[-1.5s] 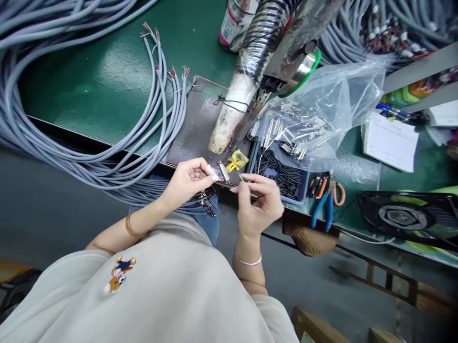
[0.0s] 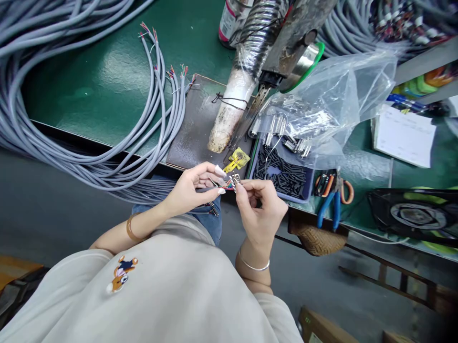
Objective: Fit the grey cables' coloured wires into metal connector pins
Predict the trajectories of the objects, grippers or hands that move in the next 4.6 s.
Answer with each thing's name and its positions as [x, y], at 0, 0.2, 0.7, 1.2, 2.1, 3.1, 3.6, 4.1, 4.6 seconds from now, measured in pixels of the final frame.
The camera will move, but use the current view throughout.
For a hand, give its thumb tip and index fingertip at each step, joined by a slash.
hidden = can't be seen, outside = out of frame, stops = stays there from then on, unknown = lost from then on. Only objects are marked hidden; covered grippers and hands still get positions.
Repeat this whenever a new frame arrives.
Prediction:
grey cable with metal connector: [220, 184] [221, 190] [217, 192] [211, 185] [209, 195] [209, 184] [214, 186] stops
small black sleeve: hidden hidden hidden hidden hidden [282, 176] [248, 198] [242, 191] [231, 191]
left hand: [225, 194]/[224, 179] [222, 195]/[223, 192] [214, 195]/[220, 199] [216, 189]/[216, 193] [218, 200]/[218, 198] [208, 188]/[211, 183] [215, 191]/[215, 185] [217, 193]/[218, 187] [215, 193]/[221, 191]
right hand: [237, 185]/[239, 191] [245, 186]/[246, 191] [239, 191]/[240, 194] [273, 197]/[275, 199] [222, 194]/[219, 196] [284, 173]/[283, 176] [255, 199]/[255, 199] [248, 191]/[244, 191] [238, 193]/[234, 193]

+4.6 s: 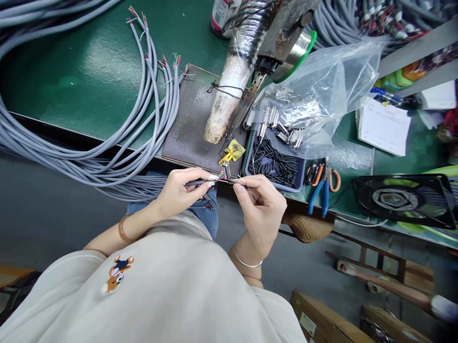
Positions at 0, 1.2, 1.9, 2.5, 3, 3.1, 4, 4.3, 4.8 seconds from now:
grey cable with metal connector: [211, 180] [210, 180] [208, 175] [207, 164] [206, 159] stops
left hand: [213, 184]/[218, 182] [218, 185]/[214, 186] [215, 176]/[204, 175] [214, 168]/[209, 168] [212, 158]/[208, 161] [213, 158]/[208, 161] [214, 156]/[209, 158] [214, 157]/[209, 160] [211, 160]/[207, 162]
right hand: [236, 184]/[231, 184] [229, 176]/[225, 172] [249, 179]/[247, 167] [227, 175]/[230, 179] [227, 168]/[231, 173] [227, 168]/[230, 171] [225, 160]/[225, 163] [225, 162]/[224, 165] [222, 165]/[222, 169]

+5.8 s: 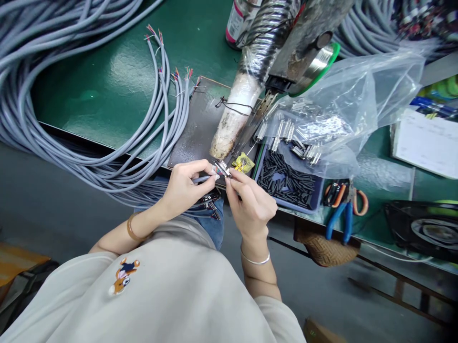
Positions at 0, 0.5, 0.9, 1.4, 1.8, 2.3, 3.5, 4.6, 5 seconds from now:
grey cable with metal connector: [210, 176] [213, 182] [212, 173] [216, 169] [217, 173] [219, 197] hidden hidden hidden
grey cable with coloured wires: hidden hidden hidden hidden hidden hidden [295, 264] [217, 194] [216, 194]
left hand: [214, 177]/[213, 180] [215, 183]/[222, 185] [213, 174]/[219, 177] [215, 168]/[222, 170] [215, 175]/[222, 177] [220, 203]/[229, 201] [270, 269]/[270, 265] [224, 200]/[222, 184] [222, 200]/[218, 194]
right hand: [227, 182]/[224, 183] [250, 193]/[249, 191] [239, 191]/[243, 188] [229, 177]/[228, 180] [229, 182]/[228, 187] [245, 190]/[247, 190] unknown

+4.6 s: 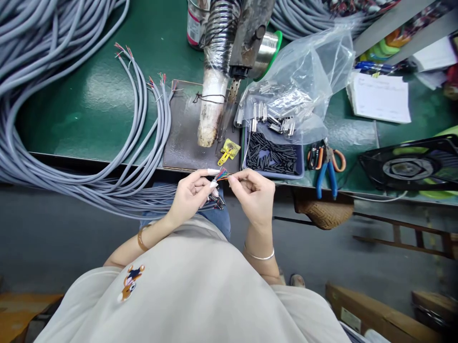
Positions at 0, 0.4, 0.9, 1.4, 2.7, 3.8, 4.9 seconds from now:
left hand: [220, 182]/[216, 171] [220, 183]/[215, 180] [218, 176]/[216, 188] [216, 183]/[219, 183] [224, 183]/[217, 192] [219, 184]/[216, 182] [214, 182]/[214, 182]
right hand: [229, 176]/[229, 184] [226, 175]/[224, 175] [226, 173]/[223, 177] [221, 178]/[217, 182] [221, 176]/[221, 179] [235, 177]/[231, 175] [224, 175]/[222, 178]

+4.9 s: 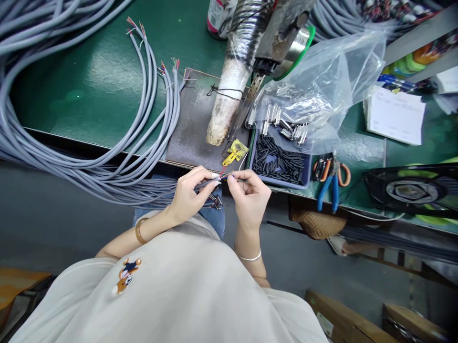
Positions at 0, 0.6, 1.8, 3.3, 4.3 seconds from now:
left hand: [218, 182]/[218, 182] [217, 182]/[218, 182] [226, 186]/[221, 186] [218, 182]/[220, 180] [223, 184]/[209, 182]

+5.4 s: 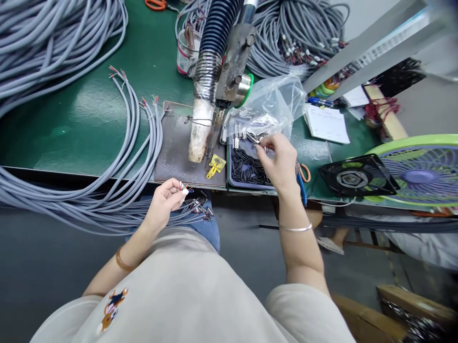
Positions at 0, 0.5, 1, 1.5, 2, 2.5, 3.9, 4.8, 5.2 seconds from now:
grey cable with coloured wires: [182, 189] [207, 197] [204, 203] [197, 201] [197, 199] [197, 186] [198, 179] [197, 174] [197, 175]
clear plastic bag of connectors: [268, 110] [268, 110] [272, 113] [279, 112] [275, 116] [277, 113] stops
metal connector: [254, 139] [215, 196] [213, 207] [205, 206] [206, 203] [207, 189] [212, 178] [211, 173] [211, 174]
left hand: [192, 193]/[181, 192] [216, 202]/[208, 199] [212, 207]/[202, 205] [203, 205]/[195, 204] [205, 203]/[196, 202] [205, 189]/[196, 189] [207, 180]/[198, 183] [207, 175]/[197, 177] [206, 177]/[198, 177]
right hand: [257, 146]/[259, 149] [212, 192]/[217, 195] [302, 53]/[293, 74] [327, 71]/[336, 81] [323, 67]/[338, 80] [261, 191]/[266, 177] [215, 187]/[217, 190] [214, 182]/[216, 186] [214, 183]/[215, 186]

